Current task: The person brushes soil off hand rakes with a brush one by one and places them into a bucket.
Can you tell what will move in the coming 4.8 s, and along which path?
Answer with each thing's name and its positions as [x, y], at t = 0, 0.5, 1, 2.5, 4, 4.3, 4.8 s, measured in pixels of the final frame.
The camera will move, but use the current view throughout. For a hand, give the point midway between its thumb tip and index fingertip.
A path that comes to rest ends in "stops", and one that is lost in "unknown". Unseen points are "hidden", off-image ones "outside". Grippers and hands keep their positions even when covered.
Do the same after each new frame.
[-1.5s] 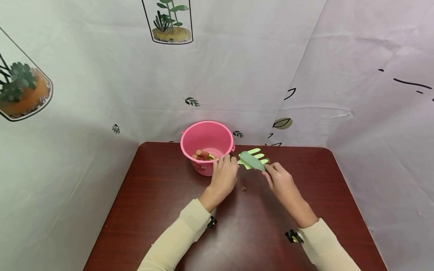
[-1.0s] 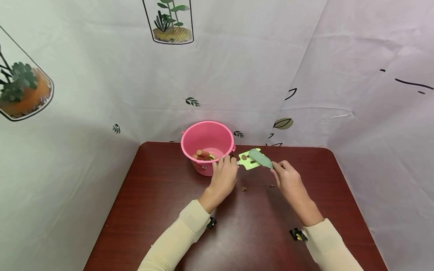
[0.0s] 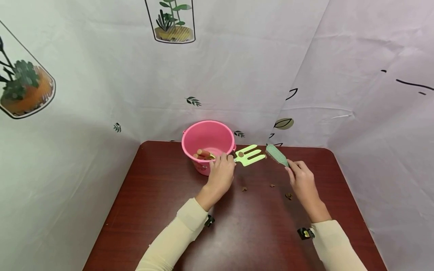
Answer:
mint green brush: [281, 158] [267, 157] [257, 164] [276, 156] [267, 159] [272, 159] [278, 158]
right hand: [286, 165] [273, 164] [263, 169] [282, 163] [272, 165] [278, 165] [284, 165]

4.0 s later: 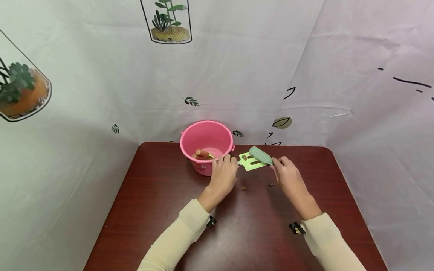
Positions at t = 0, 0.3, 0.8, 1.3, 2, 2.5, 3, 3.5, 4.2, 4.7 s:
mint green brush: [265, 158] [270, 159] [277, 157] [258, 163] [265, 157] [274, 156] [268, 158] [257, 162] [267, 156] [277, 157]
right hand: [271, 164] [276, 164] [282, 164] [265, 168] [271, 163] [280, 163] [274, 165] [263, 167] [273, 162] [282, 163]

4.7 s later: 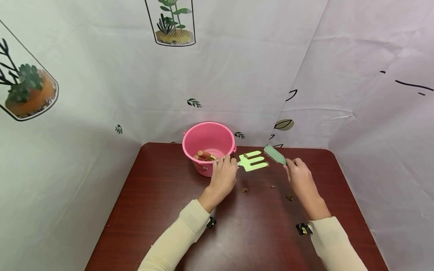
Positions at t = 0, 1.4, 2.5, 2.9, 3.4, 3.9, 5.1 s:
mint green brush: [279, 158] [266, 158] [271, 159] [255, 166] [265, 162] [273, 162] [290, 162]
right hand: [284, 165] [272, 164] [276, 166] [261, 171] [270, 169] [279, 169] [295, 169]

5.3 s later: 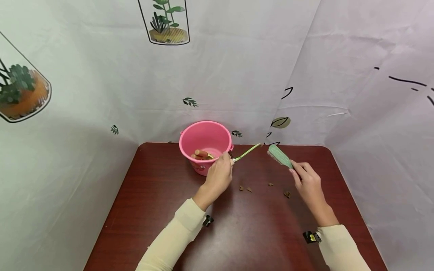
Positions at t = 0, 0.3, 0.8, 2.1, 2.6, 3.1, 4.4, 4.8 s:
mint green brush: [284, 160] [280, 160] [268, 162] [264, 157] [272, 155] [266, 156] [273, 153] [280, 159]
right hand: [289, 167] [285, 167] [273, 167] [269, 162] [278, 161] [270, 162] [278, 159] [285, 165]

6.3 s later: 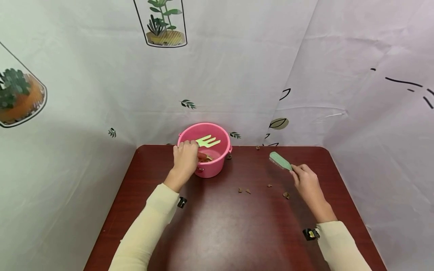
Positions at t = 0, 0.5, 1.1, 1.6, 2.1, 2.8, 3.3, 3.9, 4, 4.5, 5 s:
light green hand rake: [200, 143] [201, 142] [206, 147] hidden hidden hidden [204, 156] stops
mint green brush: [285, 164] [285, 164] [284, 164] [285, 167] [289, 170] [292, 170] [292, 174] [292, 180] [291, 181] [289, 185] [281, 188]
left hand: [191, 150] [198, 153] [200, 151] [204, 150] [204, 153] [201, 156] [194, 150] [196, 155] [196, 157] [195, 171] [204, 187]
right hand: [291, 170] [291, 171] [291, 171] [291, 173] [296, 176] [298, 178] [301, 182] [298, 187] [297, 188] [292, 192] [285, 198]

